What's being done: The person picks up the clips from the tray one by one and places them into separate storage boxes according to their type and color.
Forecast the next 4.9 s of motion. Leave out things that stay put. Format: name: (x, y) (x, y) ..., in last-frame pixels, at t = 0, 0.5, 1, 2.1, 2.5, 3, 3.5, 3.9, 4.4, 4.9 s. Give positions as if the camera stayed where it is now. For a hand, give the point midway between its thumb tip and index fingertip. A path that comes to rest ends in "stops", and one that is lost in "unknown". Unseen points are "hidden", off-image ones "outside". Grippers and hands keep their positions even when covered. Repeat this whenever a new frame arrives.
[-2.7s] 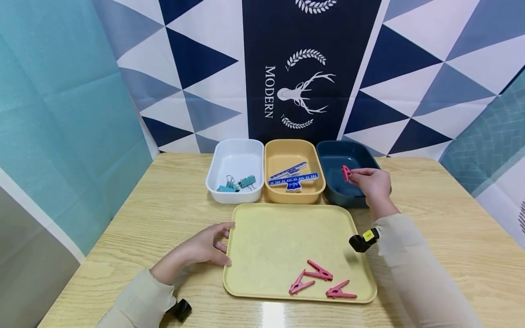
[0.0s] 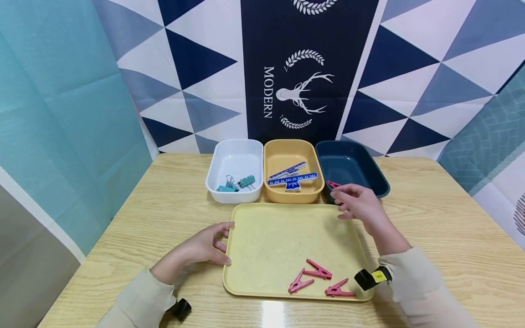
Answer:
pink clothespin: (319, 271) (319, 271) (319, 271) (319, 271) (319, 271) (316, 270) (313, 264) (315, 252) (318, 243) (324, 232)
right hand: (341, 192) (339, 199) (335, 207) (327, 234) (322, 255) (321, 270) (321, 265) (322, 254) (326, 243) (332, 232)

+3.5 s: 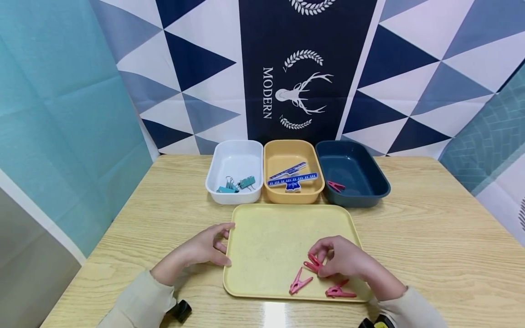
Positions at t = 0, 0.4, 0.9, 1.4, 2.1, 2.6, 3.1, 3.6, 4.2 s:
pink clothespin: (313, 264) (315, 253) (318, 244) (325, 232) (335, 216) (340, 204) (343, 196) (352, 186) (355, 181)
right hand: (321, 266) (322, 254) (326, 244) (332, 232) (342, 214) (348, 203) (353, 195) (361, 185) (363, 178)

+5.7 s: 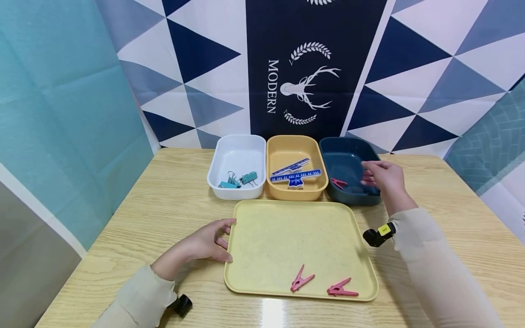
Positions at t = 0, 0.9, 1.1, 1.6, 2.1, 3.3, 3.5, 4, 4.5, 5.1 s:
right hand: (372, 163) (368, 174) (362, 179) (355, 193) (347, 206) (340, 242) (343, 250) (346, 267) (345, 284) (347, 288)

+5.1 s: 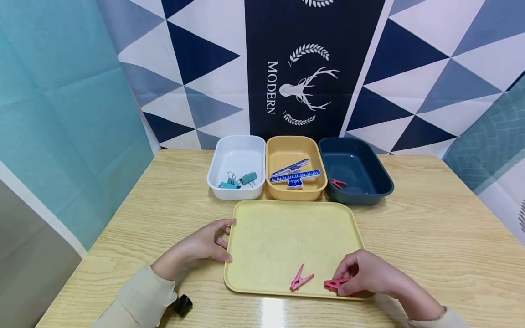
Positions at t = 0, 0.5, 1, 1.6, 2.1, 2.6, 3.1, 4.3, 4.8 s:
pink clothespin: (336, 284) (335, 270) (338, 251) (347, 225) (350, 211) (354, 197) (357, 188) (359, 174) (345, 189)
right hand: (346, 287) (343, 273) (347, 253) (355, 225) (358, 211) (361, 198) (363, 188) (363, 173) (366, 169)

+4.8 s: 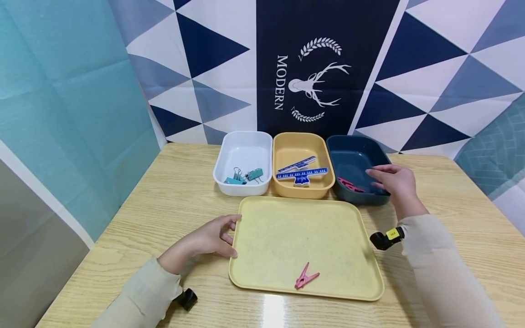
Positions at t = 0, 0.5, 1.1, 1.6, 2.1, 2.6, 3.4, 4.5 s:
right hand: (376, 168) (378, 169) (373, 174) (365, 180) (354, 191) (347, 198) (332, 211) (323, 249)

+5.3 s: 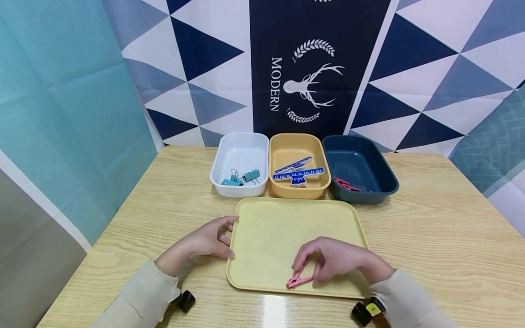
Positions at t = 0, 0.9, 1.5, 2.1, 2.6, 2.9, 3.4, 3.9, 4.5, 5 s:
pink clothespin: (298, 279) (296, 264) (302, 249) (309, 233) (319, 216) (323, 210) (332, 198) (339, 190) (346, 186) (352, 179)
right hand: (314, 279) (310, 266) (316, 252) (323, 235) (333, 220) (337, 213) (343, 202) (351, 194) (357, 190) (363, 182)

